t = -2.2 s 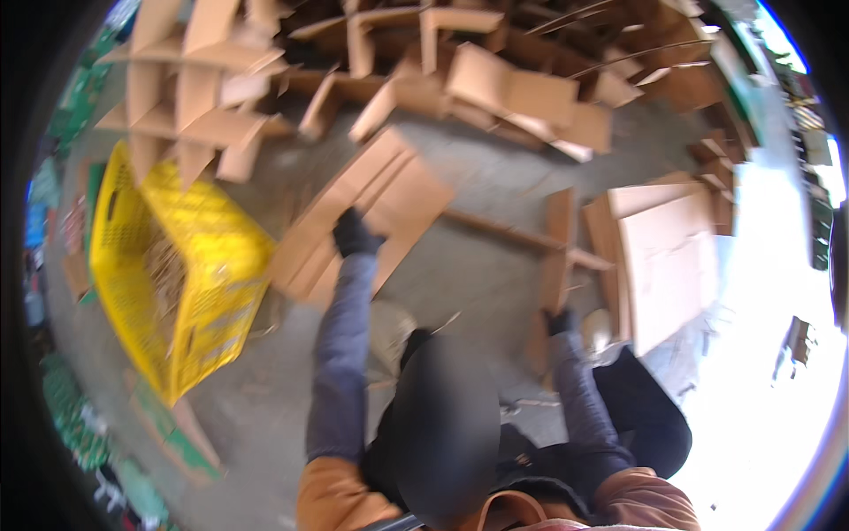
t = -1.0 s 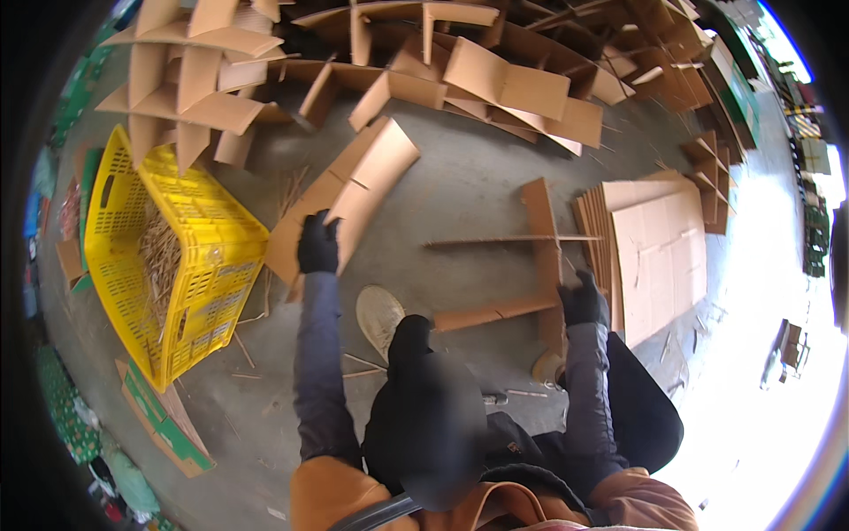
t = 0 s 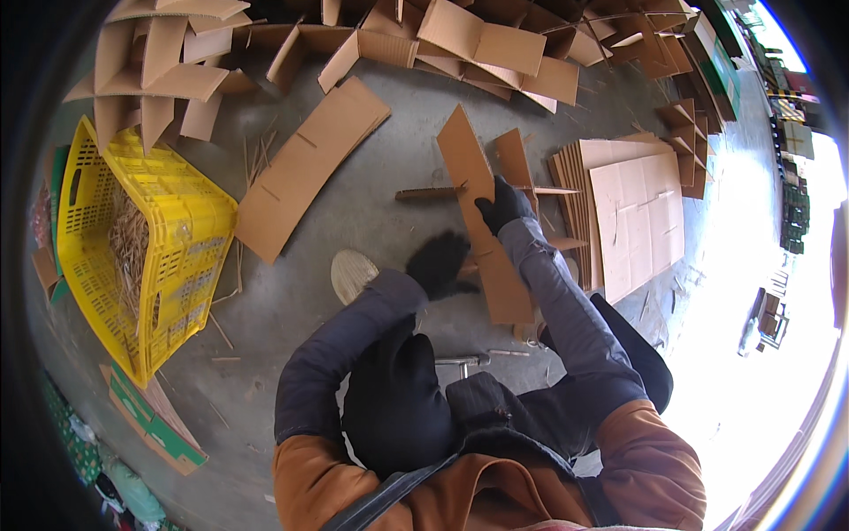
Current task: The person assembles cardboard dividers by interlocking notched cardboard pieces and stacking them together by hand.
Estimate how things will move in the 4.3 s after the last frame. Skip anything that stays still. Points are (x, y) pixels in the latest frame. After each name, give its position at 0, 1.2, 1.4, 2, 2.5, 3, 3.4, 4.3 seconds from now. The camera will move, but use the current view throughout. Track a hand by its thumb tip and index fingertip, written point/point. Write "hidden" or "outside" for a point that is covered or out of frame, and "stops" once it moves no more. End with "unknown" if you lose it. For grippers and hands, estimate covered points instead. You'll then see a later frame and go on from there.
interlocked cardboard divider: (523, 192) (520, 221) (520, 201) hidden hidden hidden hidden hidden
notched cardboard strip: (470, 268) (521, 254) (469, 261) hidden hidden hidden hidden hidden
notched cardboard strip: hidden hidden hidden (361, 165) (402, 208) (498, 207) (472, 220) (520, 191)
notched cardboard strip: hidden hidden hidden (367, 125) (414, 136) (445, 199) (438, 213) (466, 130)
notched cardboard strip: hidden hidden hidden hidden (328, 165) (328, 165) (328, 165) (463, 226)
left hand: (461, 249)/(470, 236) (467, 254)/(460, 211) (428, 215)/(405, 179) (375, 192)/(328, 163) (373, 174)/(367, 168) (440, 207)/(440, 200) (440, 209)/(441, 201) (459, 225)/(466, 220)
right hand: (479, 199)/(491, 184) (465, 216)/(477, 210) (480, 215)/(493, 196) (442, 162)/(443, 171) (423, 194)/(424, 185) (505, 184)/(524, 156) (467, 210)/(482, 174) (529, 231)/(545, 216)

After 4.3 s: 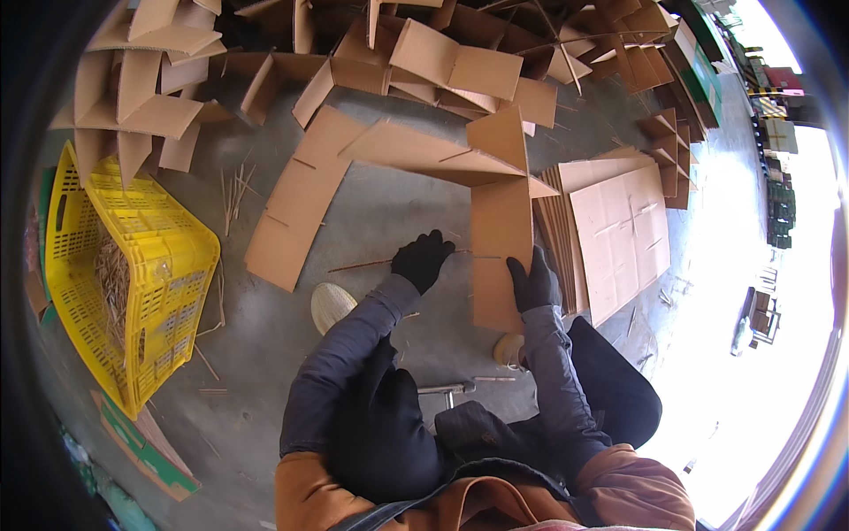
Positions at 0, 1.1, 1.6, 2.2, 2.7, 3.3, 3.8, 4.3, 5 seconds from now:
notched cardboard strip: (501, 219) (477, 189) (477, 189) (477, 189) (481, 233) hidden hidden hidden hidden
notched cardboard strip: (444, 159) (438, 211) (417, 211) (411, 224) (439, 217) hidden hidden hidden hidden
notched cardboard strip: (444, 258) (462, 276) (462, 276) (434, 287) (480, 273) hidden hidden hidden hidden
notched cardboard strip: (302, 199) (306, 188) (455, 236) (453, 245) (435, 241) hidden hidden hidden hidden
notched cardboard strip: hidden (308, 208) (308, 208) (308, 208) (308, 208) (347, 213) (428, 209) stops
stack of flat cardboard sheets: (616, 235) (616, 235) (616, 235) (616, 235) (616, 235) (616, 235) (626, 235) (606, 205) (540, 226)
left hand: (440, 255)/(448, 250) (299, 274)/(285, 246) (397, 226)/(399, 210) (416, 302)/(419, 281) (418, 279)/(416, 265) (345, 264)/(313, 220) (454, 207)/(441, 184) (558, 222)/(535, 206) (448, 253)/(432, 250)
right hand: (512, 260)/(528, 243) (384, 256)/(402, 231) (457, 222)/(475, 203) (443, 224)/(453, 208) (429, 238)/(445, 224) (709, 86)/(705, 73) (616, 305)/(604, 313) (584, 278)/(565, 279) (531, 318)/(522, 310)

